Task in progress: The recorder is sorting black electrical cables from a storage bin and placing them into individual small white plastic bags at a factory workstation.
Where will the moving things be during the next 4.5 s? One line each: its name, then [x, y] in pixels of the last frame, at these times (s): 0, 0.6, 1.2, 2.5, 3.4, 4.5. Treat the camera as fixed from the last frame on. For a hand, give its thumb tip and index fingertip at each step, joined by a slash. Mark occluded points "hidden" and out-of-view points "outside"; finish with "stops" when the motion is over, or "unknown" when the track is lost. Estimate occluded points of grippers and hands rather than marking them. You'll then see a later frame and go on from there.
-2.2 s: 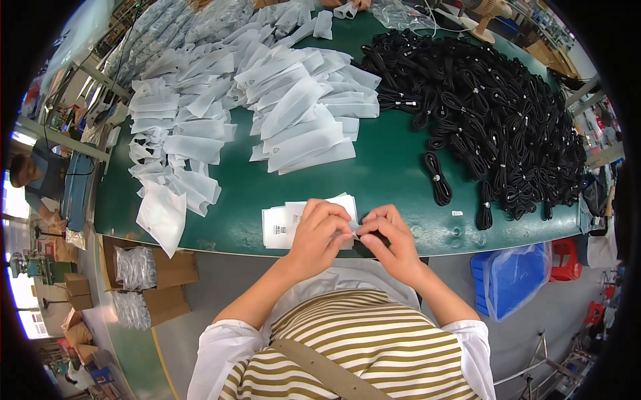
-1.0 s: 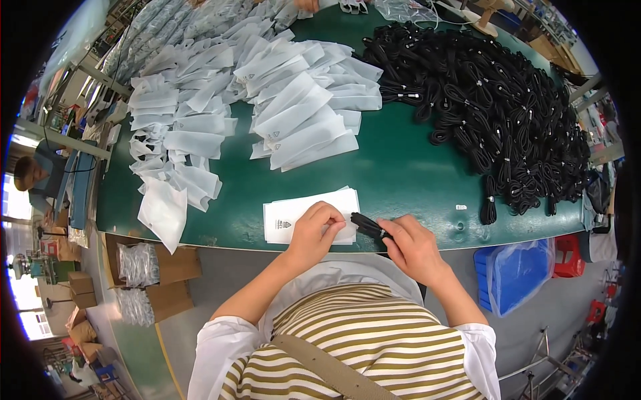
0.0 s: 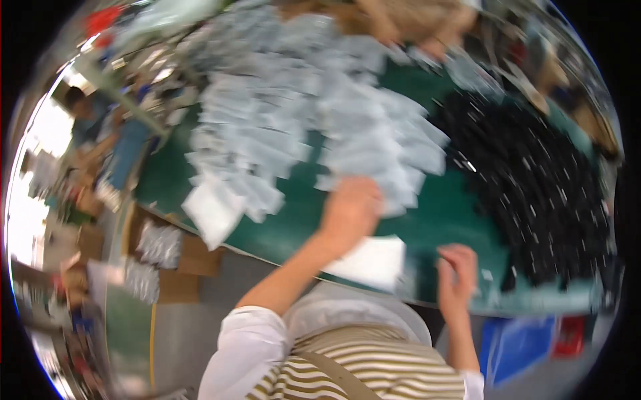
small white plastic bag: [356, 190] [385, 185] stops
coiled black cable: [510, 272] [501, 272] [494, 272] [421, 284] hidden hidden
small white plastic bag: [363, 262] [363, 262] [363, 262] [372, 261] [392, 236] [396, 212]
left hand: [381, 212]/[379, 197] [395, 203]/[408, 167] [399, 259]/[403, 241] [392, 269]/[392, 267] [408, 245]/[406, 219] [392, 272]/[396, 262]
right hand: [448, 263]/[447, 255] [511, 271]/[520, 263] [496, 264]/[499, 259] [416, 291]/[419, 278] [427, 236]/[427, 233] [465, 266]/[473, 251]

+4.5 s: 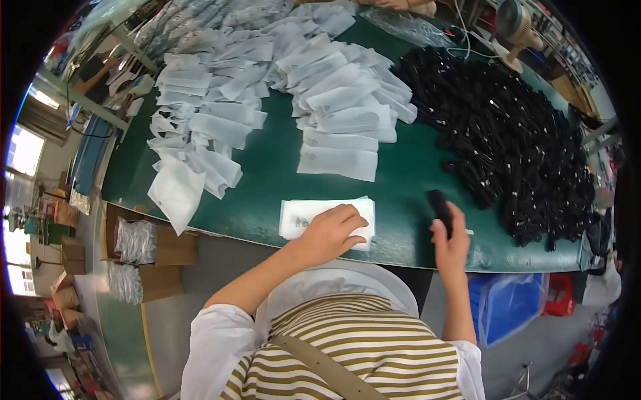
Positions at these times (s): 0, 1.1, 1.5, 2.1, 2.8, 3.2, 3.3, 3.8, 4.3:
coiled black cable: [442, 214] [379, 227] hidden hidden hidden hidden hidden hidden hidden
small white plastic bag: [322, 220] [344, 225] [341, 121] [322, 140] stops
coiled black cable: hidden hidden [482, 194] [400, 238] [376, 249] hidden hidden hidden hidden
small white plastic bag: hidden hidden [328, 227] [327, 224] [343, 233] [325, 169] [322, 178] stops
coiled black cable: hidden hidden hidden hidden hidden [477, 200] [477, 200] [433, 215] [390, 245]
left hand: [360, 235]/[362, 225] [363, 224]/[356, 222] [347, 135]/[341, 126] [358, 236]/[357, 232] [358, 234]/[355, 232] [344, 170]/[339, 161] [352, 200]/[353, 189] [356, 233]/[355, 231] [354, 231]/[352, 229]
right hand: [439, 221]/[446, 204] [385, 243]/[389, 225] [481, 195]/[489, 187] [417, 245]/[418, 229] [379, 256]/[378, 240] [477, 199]/[486, 191] [478, 198]/[487, 192] [443, 218]/[450, 208] [400, 253]/[400, 243]

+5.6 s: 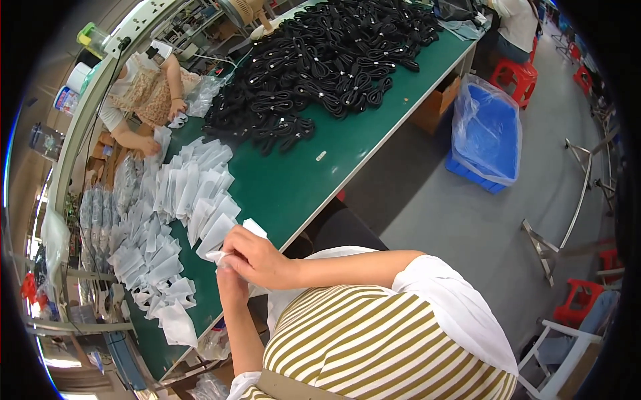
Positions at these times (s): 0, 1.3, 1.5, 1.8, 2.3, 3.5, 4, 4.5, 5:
small white plastic bag: [220, 258] [205, 194] [211, 211] [211, 211] [211, 211] [211, 211] [211, 211] hidden hidden
coiled black cable: hidden [307, 136] [307, 136] [307, 143] [283, 196] [306, 236] [284, 220] hidden hidden
small white plastic bag: hidden [239, 258] [239, 258] [239, 258] [239, 258] [254, 260] [249, 239] [227, 210] [233, 220]
coiled black cable: hidden hidden hidden hidden hidden hidden hidden [287, 140] [284, 183]
left hand: [227, 260]/[234, 242] [230, 203]/[209, 176] [243, 217]/[229, 202] [271, 244]/[263, 238] [274, 244]/[267, 239] [273, 244]/[265, 241] [257, 232]/[249, 232] [217, 202]/[213, 201] [275, 243]/[268, 238]
right hand: [231, 258]/[235, 252] [309, 147]/[297, 138] [309, 140]/[300, 130] [292, 147]/[288, 135] [286, 198]/[263, 184] [286, 225]/[289, 224] [271, 223]/[266, 221] [289, 139]/[279, 130] [280, 180]/[275, 174]

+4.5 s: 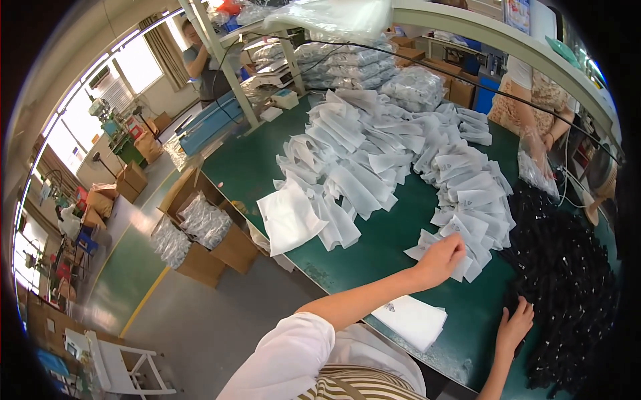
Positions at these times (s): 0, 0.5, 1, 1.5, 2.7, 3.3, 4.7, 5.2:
small white plastic bag: [441, 255] [428, 258] [428, 258] [428, 258] hidden hidden hidden hidden
coiled black cable: [514, 306] [478, 325] [446, 341] [438, 346] hidden hidden hidden hidden
small white plastic bag: [410, 319] [410, 319] [408, 310] [422, 295] [433, 256] [433, 256] hidden hidden
coiled black cable: hidden [508, 297] [508, 297] [508, 297] [501, 298] [479, 315] hidden hidden
small white plastic bag: hidden hidden hidden hidden [401, 305] [401, 305] [450, 276] [447, 239]
left hand: [456, 258]/[456, 251] [421, 332]/[426, 327] [420, 328]/[422, 326] [426, 334]/[429, 331] [425, 332]/[427, 326] [422, 333]/[425, 328] [457, 253]/[459, 260] [471, 222]/[467, 221]
right hand: [514, 306]/[523, 296] [482, 322]/[486, 311] [449, 352]/[458, 334] [445, 341]/[441, 338] [504, 305]/[510, 297] [485, 326]/[481, 323] [495, 334]/[501, 323] [510, 320]/[514, 311]

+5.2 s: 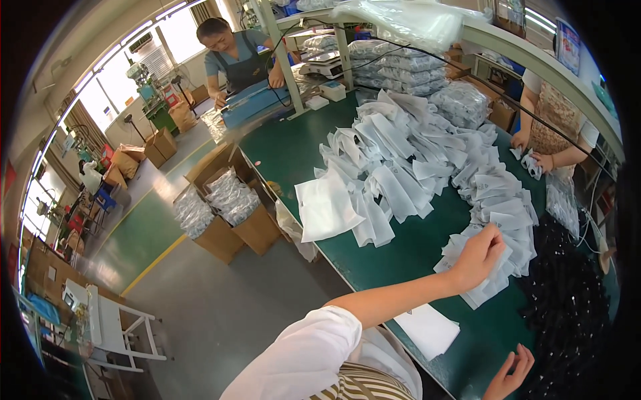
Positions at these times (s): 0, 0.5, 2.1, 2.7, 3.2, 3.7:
left hand: [501, 249]/[497, 248] [473, 314]/[480, 301] [451, 339]/[452, 334] stops
right hand: [515, 351]/[520, 344] [514, 366]/[525, 369] stops

